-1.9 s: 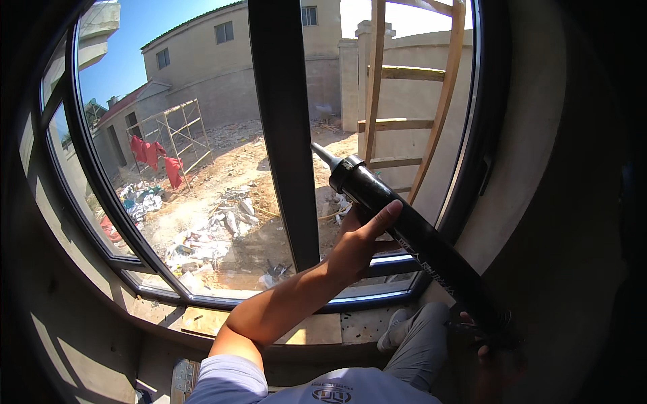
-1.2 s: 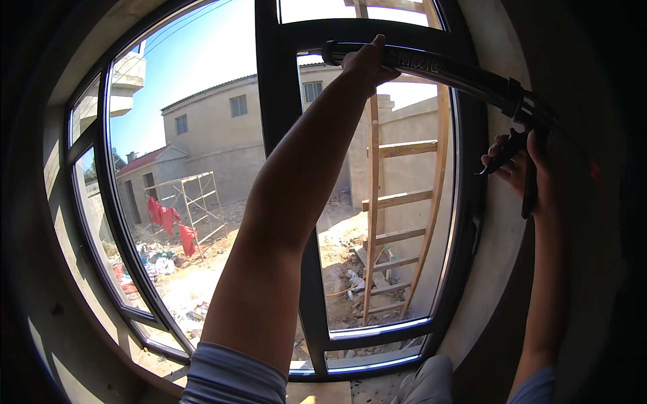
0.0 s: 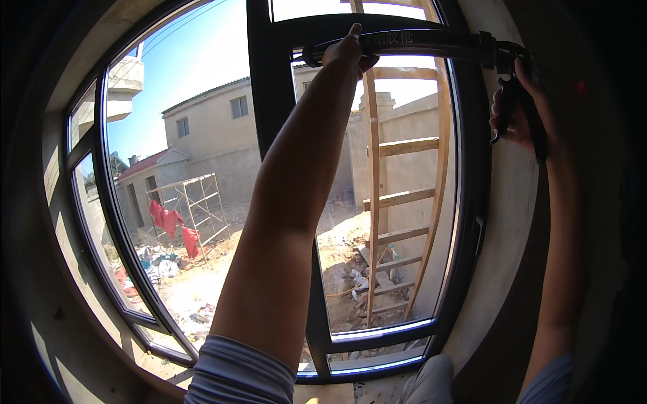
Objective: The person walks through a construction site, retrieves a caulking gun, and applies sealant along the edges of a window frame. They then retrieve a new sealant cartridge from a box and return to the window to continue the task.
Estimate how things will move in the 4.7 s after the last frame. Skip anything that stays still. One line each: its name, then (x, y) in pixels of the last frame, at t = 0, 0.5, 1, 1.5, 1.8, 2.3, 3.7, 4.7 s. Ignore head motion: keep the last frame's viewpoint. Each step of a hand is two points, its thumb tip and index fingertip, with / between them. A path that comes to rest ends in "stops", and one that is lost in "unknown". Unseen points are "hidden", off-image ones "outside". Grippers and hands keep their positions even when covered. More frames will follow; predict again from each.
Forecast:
black caulking gun with red hook: (437, 42) (452, 95) (455, 171) (448, 248) (440, 286) (423, 336) (408, 377) (392, 370)
left hand: (356, 28)/(358, 46) (366, 75)/(368, 91) (374, 150)/(380, 151) (382, 219)/(384, 232) (381, 258)/(380, 266) (378, 311)/(369, 318) (373, 353)/(368, 356) (361, 344)/(366, 351)
right hand: (514, 62)/(496, 101) (530, 116)/(516, 155) (540, 197)/(518, 233) (517, 279)/(507, 302) (497, 319)/(490, 344) (465, 372)/(465, 374) outside outside

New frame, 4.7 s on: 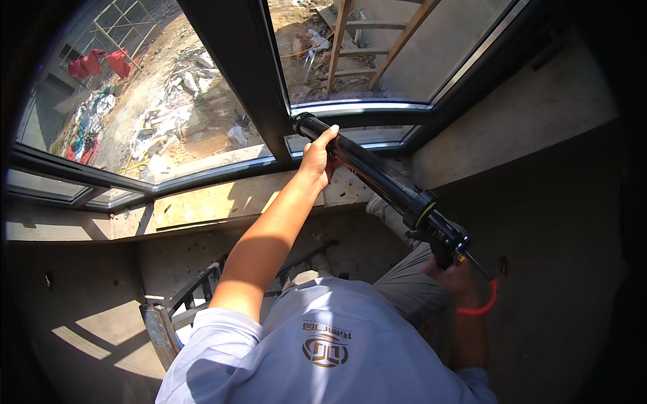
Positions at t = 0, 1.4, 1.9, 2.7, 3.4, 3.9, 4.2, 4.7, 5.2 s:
black caulking gun with red hook: (382, 182) (404, 167) (401, 166) (404, 163) (408, 159) (414, 154) (447, 159) (425, 202) (409, 188)
left hand: (332, 127)/(340, 140) (338, 128)/(351, 131) (346, 127)/(350, 135) (349, 124)/(353, 131) (351, 118)/(358, 124) (360, 103)/(363, 111) (405, 94)/(397, 103) (377, 146)/(377, 155) (366, 138)/(369, 146)
right hand: (420, 268)/(431, 254) (450, 231)/(434, 221) (463, 216)/(431, 223) (466, 218)/(434, 226) (473, 221)/(440, 229) (480, 228)/(441, 230) (519, 270)/(479, 238) (491, 299)/(468, 268) (458, 275)/(438, 259)

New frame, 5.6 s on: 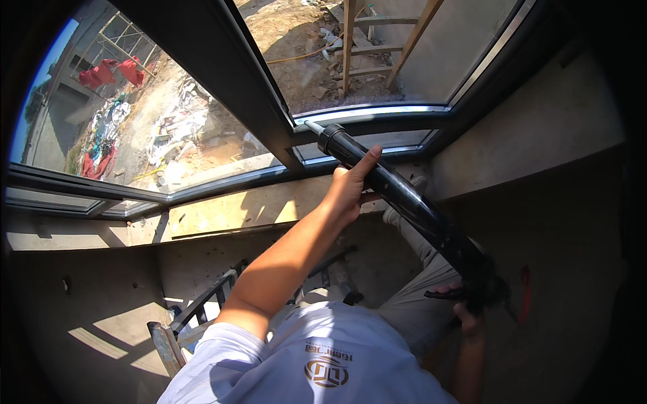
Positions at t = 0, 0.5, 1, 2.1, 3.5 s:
black caulking gun with red hook: (416, 209) (415, 204) (404, 191) (399, 186) (397, 201)
left hand: (375, 148)/(378, 165) (354, 145)/(366, 159) (338, 136)/(349, 146) (339, 127)/(347, 144) (343, 130)/(355, 145)
right hand: (457, 308)/(453, 285) (460, 305)/(458, 278) (452, 289)/(448, 265) (448, 289)/(444, 265) (419, 322)/(421, 313)

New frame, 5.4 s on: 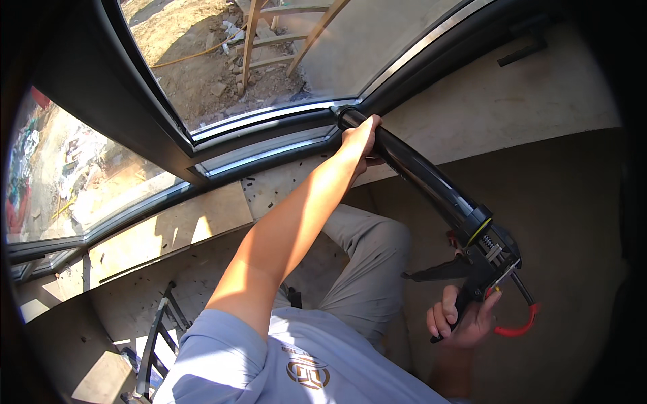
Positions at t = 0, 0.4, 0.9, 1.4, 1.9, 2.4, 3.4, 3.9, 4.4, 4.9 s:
black caulking gun with red hook: (433, 186) (405, 201) (394, 208) (431, 230) (619, 208) hidden hidden hidden hidden hidden
left hand: (379, 122)/(379, 136) (376, 131)/(371, 145) (368, 135)/(364, 147) (420, 145)/(408, 153) unknown
right hand: (504, 293)/(463, 257) (428, 307)/(420, 273) (429, 324)/(382, 294) (418, 311)/(416, 308) (473, 289)/(483, 261) unknown

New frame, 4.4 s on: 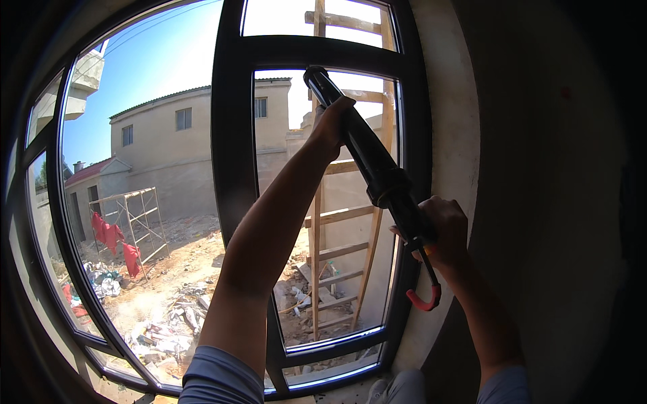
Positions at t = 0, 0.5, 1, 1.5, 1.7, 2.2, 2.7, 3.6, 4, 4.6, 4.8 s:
black caulking gun with red hook: (370, 154) (419, 159) (443, 164) (419, 151) (405, 149) (381, 145) (339, 123) (315, 86) (313, 90) (314, 161) (316, 195)
left hand: (351, 101)/(353, 109) (405, 111)/(398, 116) (432, 120)/(427, 124) (419, 105)/(421, 111) (416, 105)/(417, 110) (372, 116)/(382, 115) (321, 187)/(322, 177) (288, 124)/(288, 138) (280, 125)/(277, 142) (268, 208)/(266, 215) (273, 247)/(269, 243)
right hand: (396, 226)/(420, 219) (435, 221)/(460, 224) (457, 220)/(474, 223) (429, 228)/(441, 185) (452, 184)/(431, 172) (390, 113)/(379, 122) (340, 104)/(333, 114) (353, 69)/(347, 82) (358, 77)/(348, 90) (372, 139)/(363, 148) (374, 163)/(364, 171)

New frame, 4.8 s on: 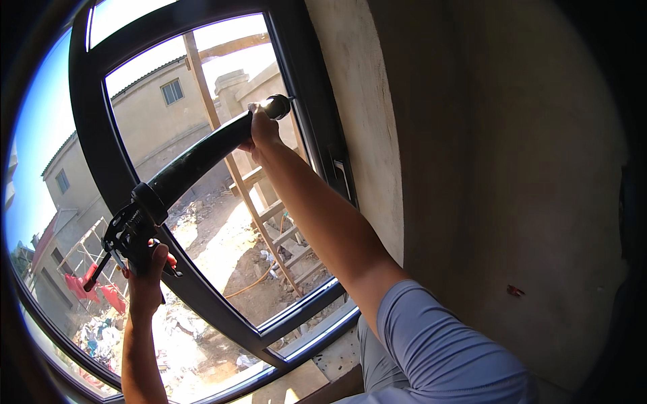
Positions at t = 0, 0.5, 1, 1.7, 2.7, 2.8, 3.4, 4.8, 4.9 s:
black caulking gun with red hook: (189, 168) (235, 242) (270, 290) (301, 313) (315, 332) (316, 334) (324, 346) (353, 315) (351, 310)
left hand: (160, 246)/(159, 243) (221, 311)/(212, 309) (262, 342)/(253, 345) (294, 363)/(283, 360) (309, 376)/(297, 373) (310, 377)/(298, 375) (313, 383)/(302, 381) (351, 376)/(333, 333) (358, 373)/(335, 329)
right hand: (253, 104)/(248, 117) (281, 160)/(277, 173) (301, 210)/(299, 220) (316, 244)/(312, 255) (326, 269)/(323, 281) (328, 272)/(324, 284) (336, 288)/(332, 301) (369, 325)/(357, 330) (369, 359)/(363, 350)

